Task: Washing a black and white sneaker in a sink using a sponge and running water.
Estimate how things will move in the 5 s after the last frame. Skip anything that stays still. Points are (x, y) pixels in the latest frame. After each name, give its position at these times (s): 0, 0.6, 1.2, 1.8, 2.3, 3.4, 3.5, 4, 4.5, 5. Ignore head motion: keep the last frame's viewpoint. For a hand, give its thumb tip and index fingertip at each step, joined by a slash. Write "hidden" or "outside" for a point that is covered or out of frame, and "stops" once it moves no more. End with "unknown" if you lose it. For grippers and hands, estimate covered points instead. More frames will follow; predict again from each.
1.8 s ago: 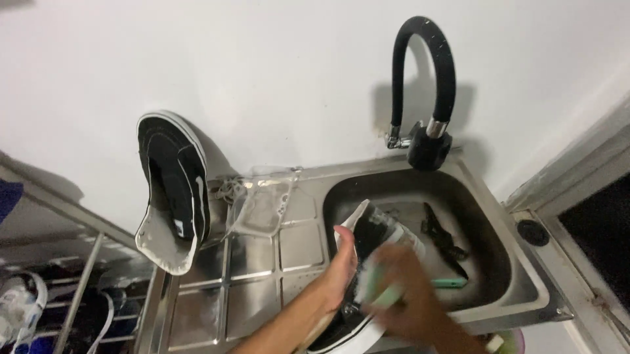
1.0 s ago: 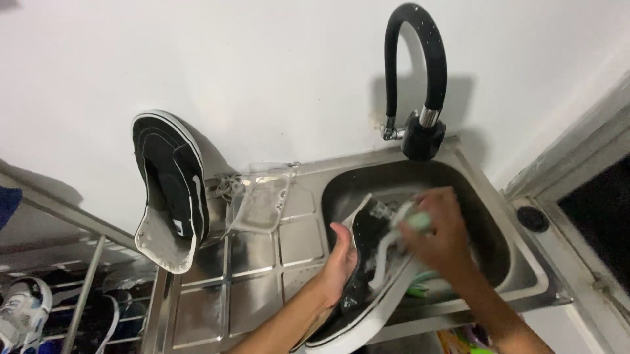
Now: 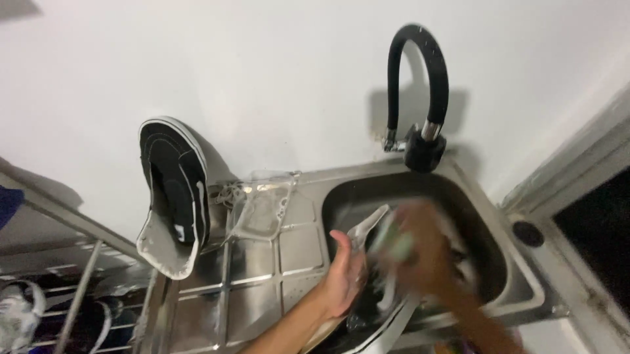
black and white high-top sneaker: (379, 285) (387, 280) (384, 280) (378, 279) (366, 283) (371, 283) (373, 278) (371, 282) stops
mint green hand scrub brush: (394, 242) (408, 207) (399, 219) (402, 211) (385, 252) (422, 248) (398, 300) (428, 228) (398, 269) (415, 235)
left hand: (335, 229)/(390, 218) (327, 234)/(390, 226) (326, 231)/(387, 230) (320, 228)/(381, 225) (321, 228)/(384, 234) (324, 230)/(379, 216) stops
right hand: (383, 249)/(400, 243) (399, 214)/(413, 213) (378, 237)/(395, 225) (384, 225)/(399, 221) (369, 263)/(376, 255) (412, 258)/(424, 247) (396, 293)/(405, 268) (410, 249)/(425, 234) (380, 277)/(395, 267) (399, 248)/(410, 240)

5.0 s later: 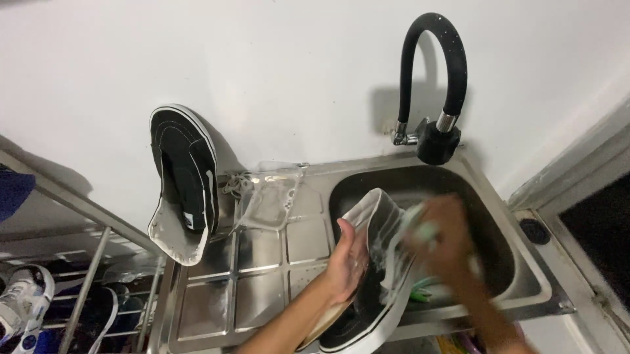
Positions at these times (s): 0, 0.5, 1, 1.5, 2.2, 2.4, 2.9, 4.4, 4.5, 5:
black and white high-top sneaker: (374, 273) (368, 274) (371, 270) (377, 268) (378, 270) (364, 274) (361, 289) (370, 258) (362, 255) (361, 284)
mint green hand scrub brush: (421, 230) (394, 258) (393, 216) (390, 203) (400, 196) (383, 252) (397, 259) (410, 267) (401, 273) (404, 281)
left hand: (336, 221)/(384, 209) (337, 221)/(381, 206) (332, 218)/(385, 215) (324, 220)/(378, 215) (321, 220)/(377, 217) (326, 217)/(382, 225) (373, 241)/(368, 243) (359, 256)/(372, 270) (360, 258)/(362, 282) (363, 269)/(345, 291)
right hand: (405, 243)/(416, 234) (385, 268)/(392, 259) (381, 224)/(388, 220) (372, 218)/(388, 206) (381, 210)/(394, 204) (370, 259)/(376, 253) (386, 265)/(405, 262) (391, 282)/(403, 269) (386, 288)/(396, 272) (390, 297)/(409, 273)

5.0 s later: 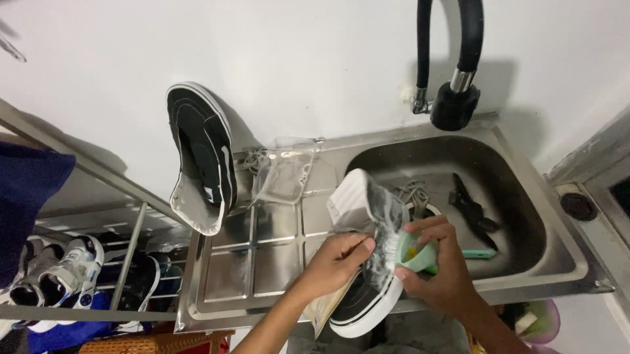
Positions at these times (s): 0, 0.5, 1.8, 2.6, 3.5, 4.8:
black and white high-top sneaker: (369, 256) (379, 255) (378, 241) (388, 259) (387, 255) (393, 240)
mint green hand scrub brush: (414, 254) (416, 269) (384, 285) (428, 268) (426, 263) (395, 293)
left hand: (372, 241)/(353, 262) (386, 261)/(392, 263) (362, 257)/(403, 243) (379, 273)/(404, 245) (373, 272)/(402, 239) (370, 278)/(387, 246)
right hand: (400, 269)/(421, 246) (405, 290)/(418, 257) (385, 295)/(395, 291) (414, 272)/(425, 259) (409, 272)/(414, 258) (392, 306)/(391, 289)

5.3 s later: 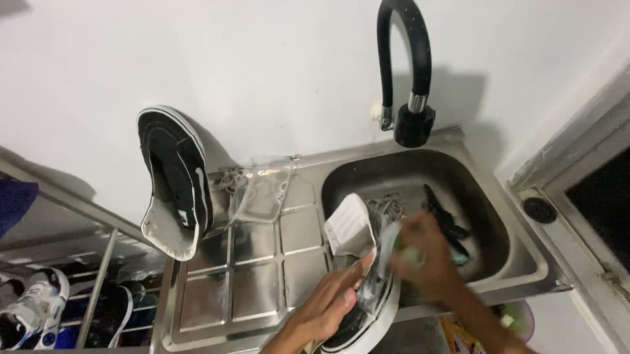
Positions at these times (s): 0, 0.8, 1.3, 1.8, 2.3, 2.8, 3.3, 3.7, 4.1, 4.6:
black and white high-top sneaker: (366, 273) (369, 268) (403, 206) (383, 185) (367, 188) (378, 193) (399, 191) (362, 187) (396, 200) (407, 207)
mint green hand scrub brush: (402, 248) (430, 216) (427, 248) stops
left hand: (351, 289)/(371, 253) (363, 285)/(363, 246) (389, 231)/(389, 191) (370, 169)/(351, 171) (338, 165)/(331, 177) (350, 167)/(339, 178) (372, 188)/(369, 182) (343, 172)/(327, 174) (384, 194)/(385, 188) (392, 160)/(397, 176)
right hand: (389, 265)/(397, 254) (415, 219)/(429, 216) (430, 178)/(403, 184) (436, 162)/(397, 172) (401, 115)/(408, 108) (425, 144)/(419, 150) (455, 143)/(420, 154) (384, 167)/(383, 145) (425, 152)/(423, 152) (438, 164)/(429, 160)

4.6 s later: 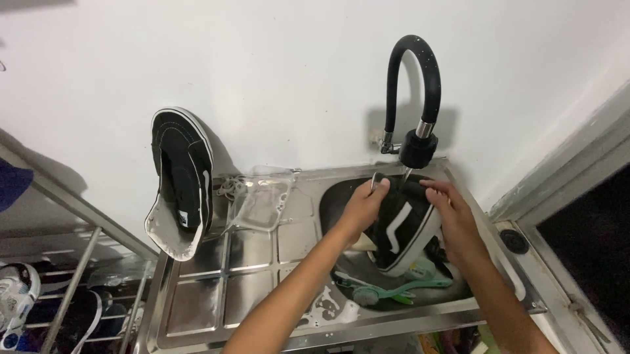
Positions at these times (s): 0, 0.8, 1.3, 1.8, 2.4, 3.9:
black and white high-top sneaker: (402, 224) (380, 216) (373, 215) (363, 202) (356, 198) (380, 220)
left hand: (390, 180)/(393, 196) (371, 167)/(363, 175) (365, 193)/(334, 177) (358, 191)/(321, 170) (352, 189)/(317, 165) (352, 184)/(340, 183)
right hand: (432, 186)/(423, 183) (396, 183)/(398, 187) (396, 189)/(392, 187) (381, 206)/(382, 204) (370, 216)/(372, 206) (392, 188)/(388, 201)

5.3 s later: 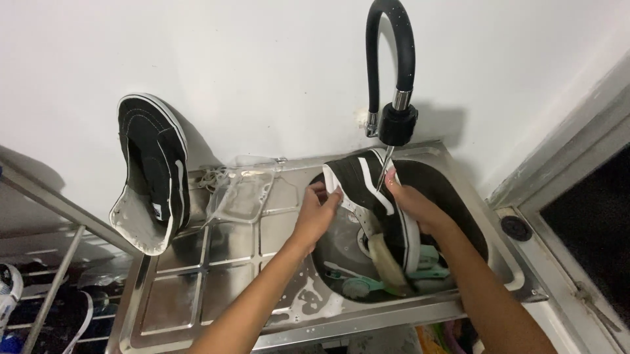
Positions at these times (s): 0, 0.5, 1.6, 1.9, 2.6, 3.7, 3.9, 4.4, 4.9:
black and white high-top sneaker: (379, 214) (382, 225) (342, 204) (357, 203) (351, 188) (329, 194) (328, 195) (328, 191) (330, 199)
left hand: (342, 186)/(328, 189) (380, 216)/(375, 223) (346, 189)/(343, 195) (362, 182)/(355, 189) (357, 172)/(364, 184) (308, 167)/(346, 194) (311, 169)/(343, 191) (323, 168)/(347, 182) (331, 187)/(318, 192)
right hand: (385, 160)/(381, 191) (371, 164)/(380, 190) (369, 178)/(368, 168) (378, 171)/(374, 168) (357, 191)/(371, 194) (250, 294)/(257, 262) (298, 288)/(304, 262) (365, 199)/(368, 211) (370, 171)/(374, 202)

